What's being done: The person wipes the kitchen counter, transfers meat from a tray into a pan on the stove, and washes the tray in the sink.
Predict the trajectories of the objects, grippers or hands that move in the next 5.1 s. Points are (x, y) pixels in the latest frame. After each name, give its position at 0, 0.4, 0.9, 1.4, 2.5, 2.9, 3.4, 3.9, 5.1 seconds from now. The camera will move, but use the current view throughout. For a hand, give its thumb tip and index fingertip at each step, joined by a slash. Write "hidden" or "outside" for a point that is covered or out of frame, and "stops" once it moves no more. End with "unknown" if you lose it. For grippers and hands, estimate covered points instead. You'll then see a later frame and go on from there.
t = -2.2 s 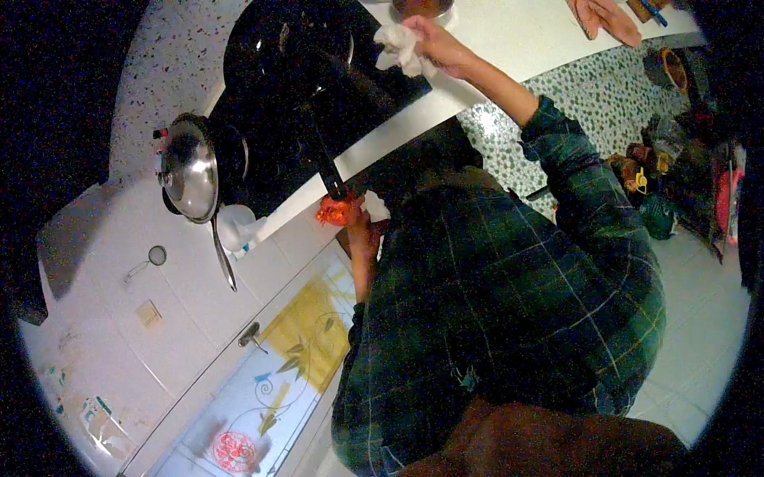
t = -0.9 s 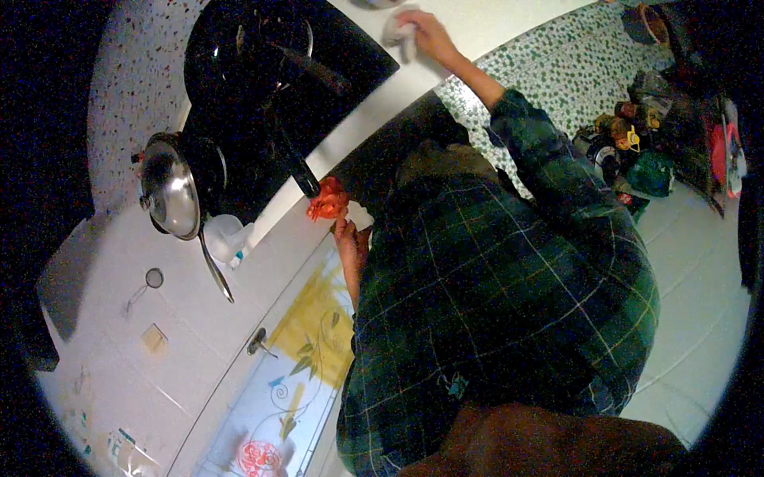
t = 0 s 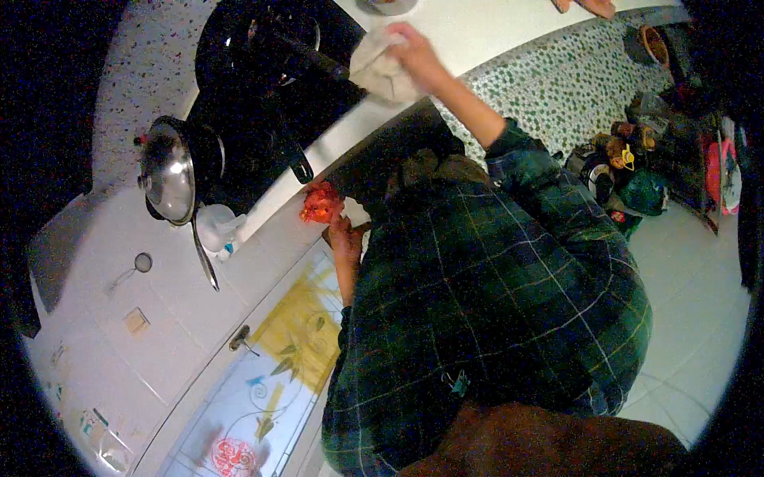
beige wiping cloth: (382, 66) (347, 17) (376, 33) (306, 157) (413, 78) (302, 120) (256, 146) (260, 101) (229, 194)
crumpled white tissue: (355, 212) (353, 230) (353, 238) (308, 249) (306, 236) (300, 241) (299, 255) (284, 270) (272, 268)
left hand: (343, 217)/(342, 204) (348, 237)/(342, 223) (349, 244)/(343, 233) (311, 252)/(303, 241) (302, 240)/(298, 227) (302, 246)/(294, 235) (296, 260)/(290, 249) (278, 277)/(276, 264) (267, 273)/(265, 261)
right hand: (388, 52)/(382, 36) (353, 12)/(342, 3) (385, 33)/(370, 20) (316, 162)/(308, 153) (411, 82)/(408, 64) (310, 134)/(295, 117) (270, 154)/(252, 150) (246, 126)/(247, 106) (239, 213)/(224, 207)

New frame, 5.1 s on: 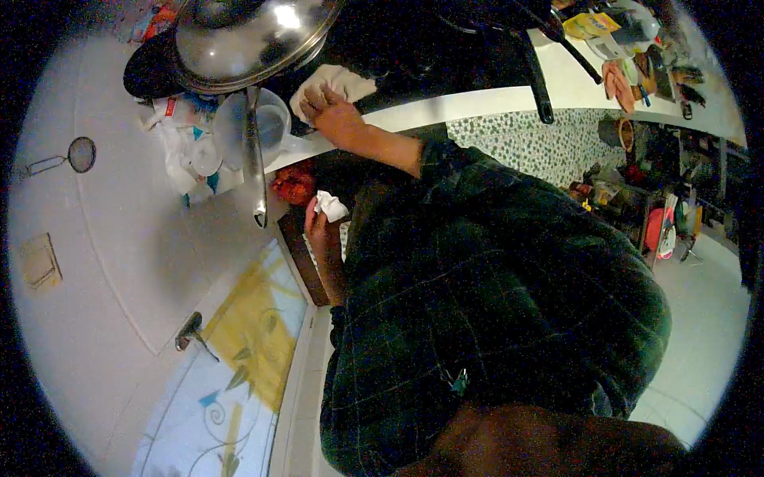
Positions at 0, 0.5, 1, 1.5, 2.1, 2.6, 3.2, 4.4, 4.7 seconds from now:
beige wiping cloth: (328, 88) (465, 77) (472, 47) (491, 97) (471, 69) (456, 29) (570, 65) (510, 85) (397, 107)
crumpled white tissue: (331, 206) (341, 184) (347, 192) (363, 185) (353, 217) (329, 238) (346, 208) (320, 214) (314, 243)
left hand: (323, 209)/(319, 196) (333, 186)/(330, 173) (343, 198)/(334, 185) (353, 198)/(348, 184) (347, 214)/(340, 201) (329, 243)/(318, 230) (349, 209)/(342, 195) (315, 221)/(311, 208) (312, 248)/(304, 237)
right hand: (324, 116)/(306, 102) (463, 93)/(452, 79) (466, 56)/(461, 40) (493, 96)/(490, 83) (445, 91)/(443, 73) (432, 39)/(429, 27) (563, 76)/(571, 66) (503, 95)/(508, 82) (404, 124)/(394, 108)

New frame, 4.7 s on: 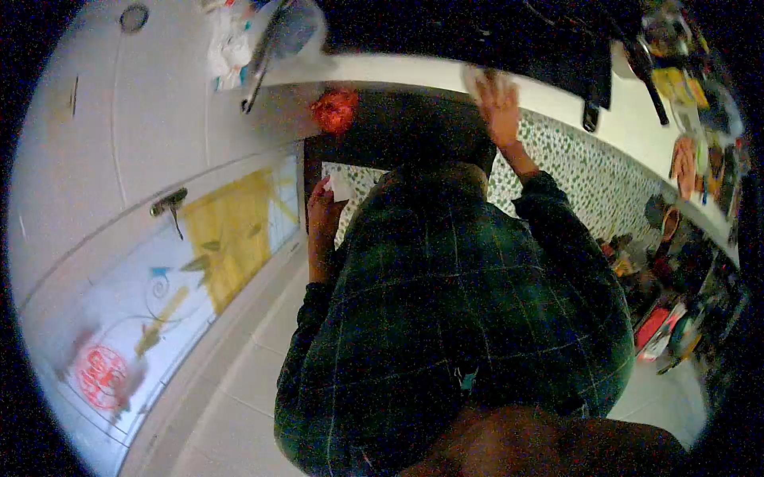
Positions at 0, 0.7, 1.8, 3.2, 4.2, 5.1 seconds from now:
beige wiping cloth: (483, 81) (338, 50) (666, 115) (641, 89) stops
crumpled white tissue: (340, 186) (334, 260) (380, 123) (227, 8) stops
left hand: (336, 190)/(332, 176) (341, 266)/(330, 255) (359, 129)/(361, 117) outside outside outside
right hand: (481, 101)/(479, 80) (305, 79)/(291, 63) (670, 121)/(676, 113) unknown

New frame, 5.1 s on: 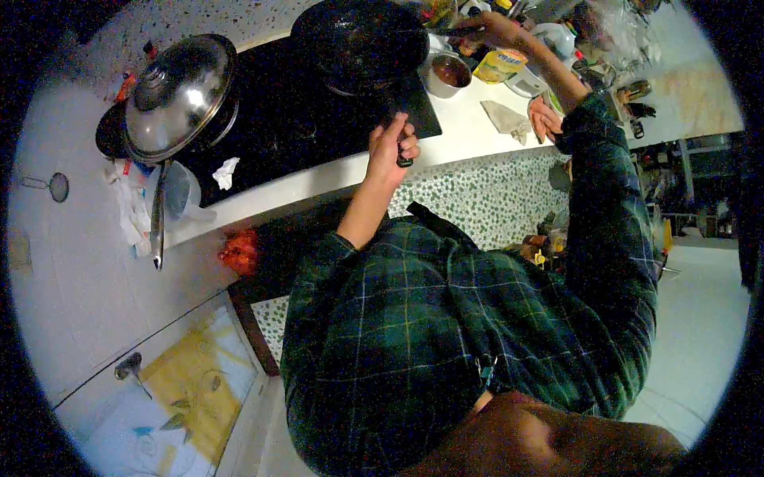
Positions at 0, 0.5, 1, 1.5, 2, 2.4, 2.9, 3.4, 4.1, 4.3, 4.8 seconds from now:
long dark-handled spatula: (439, 31) (441, 42) (502, 64) (591, 90) hidden hidden hidden hidden hidden hidden (540, 19)
rectangular steel tray: hidden hidden hidden hidden (571, 85) (576, 85) (601, 103) (617, 139) (653, 244) (660, 236) (625, 166)
marinated meat pieces: hidden hidden hidden hidden (570, 86) (574, 86) (600, 101) (616, 139) (651, 250) (658, 245) (621, 181)
left hand: (400, 116)/(407, 117) (407, 113)/(414, 116) (385, 146)/(407, 135) (571, 150)/(569, 151) (571, 102)/(573, 107) (573, 97)/(565, 95) (594, 120)/(587, 114) (604, 174)/(595, 168) (625, 275)/(612, 274) (621, 286)/(607, 291) (595, 267)/(579, 282)
right hand: (469, 39)/(459, 29) (473, 51)/(462, 44) (497, 98)/(496, 83) (592, 151)/(595, 137) (609, 209)/(609, 207) (611, 193)/(610, 188) (614, 157)/(609, 155) (617, 127)/(610, 110) (660, 203)/(657, 203) (662, 161)/(650, 151) (573, 55)/(567, 39)

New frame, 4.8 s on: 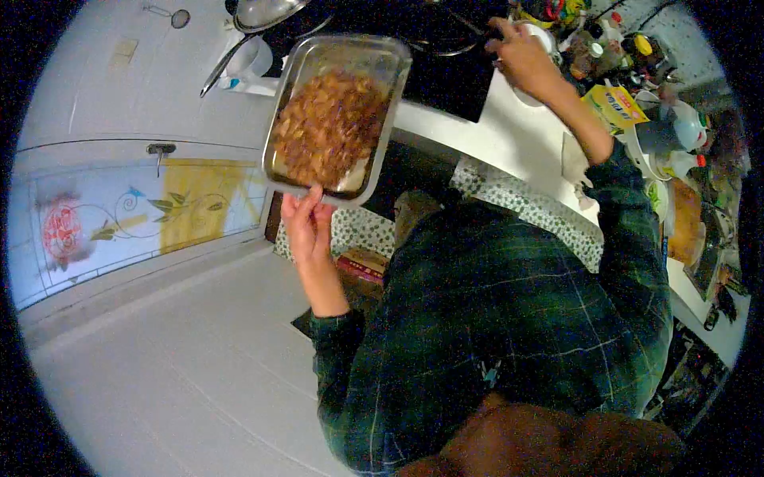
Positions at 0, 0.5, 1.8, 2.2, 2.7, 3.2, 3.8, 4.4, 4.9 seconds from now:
rectangular steel tray: (335, 117) (321, 50) (345, 33) (353, 38) (305, 71) (299, 86) (297, 91) (297, 92) (342, 50)
marinated meat pieces: (331, 126) (313, 56) (349, 28) (350, 31) (304, 71) (298, 85) (296, 90) (296, 89) (348, 46)
left hand: (315, 188)/(301, 186) (310, 96)/(303, 78) (337, 69)/(334, 53) (334, 76)/(332, 60) (286, 118)/(280, 104) (284, 136)/(277, 125) (280, 135)/(272, 121) (284, 135)/(279, 119) (321, 87)/(320, 69)
right hand: (495, 61)/(485, 42) (362, 58)/(324, 22) (377, 18)/outside (379, 10)/(354, 7) (444, 28)/(441, 27) (436, 8)/(440, 7) (428, 74)/(429, 65) (457, 115)/(459, 108) (360, 14)/outside

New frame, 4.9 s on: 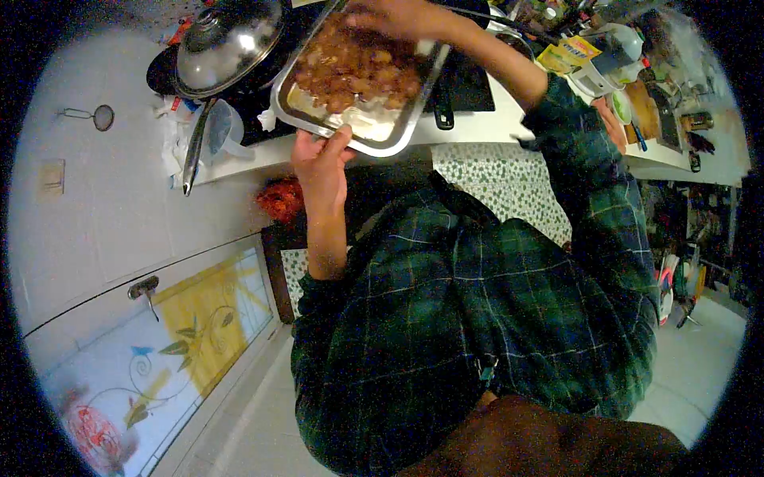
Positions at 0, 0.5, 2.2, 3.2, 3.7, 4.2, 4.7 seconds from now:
rectangular steel tray: (362, 74) (359, 73) (320, 102) (348, 89) (342, 68) (354, 45) (356, 40)
marinated meat pieces: (357, 69) (374, 84) (330, 104) (362, 106) (377, 75) (372, 42) (378, 31)
left hand: (345, 129)/(326, 109) (358, 115)/(337, 99) (318, 163)/(293, 150) (350, 132)/(329, 114) (345, 108)/(325, 93) (359, 86)/(338, 71) (361, 86)/(333, 71)
right hand: (351, 30)/(353, 9) (395, 76)/(359, 51) outside (325, 92)/(321, 88) (377, 65)/(348, 59) (397, 74)/(379, 68) (425, 69)/(408, 59)

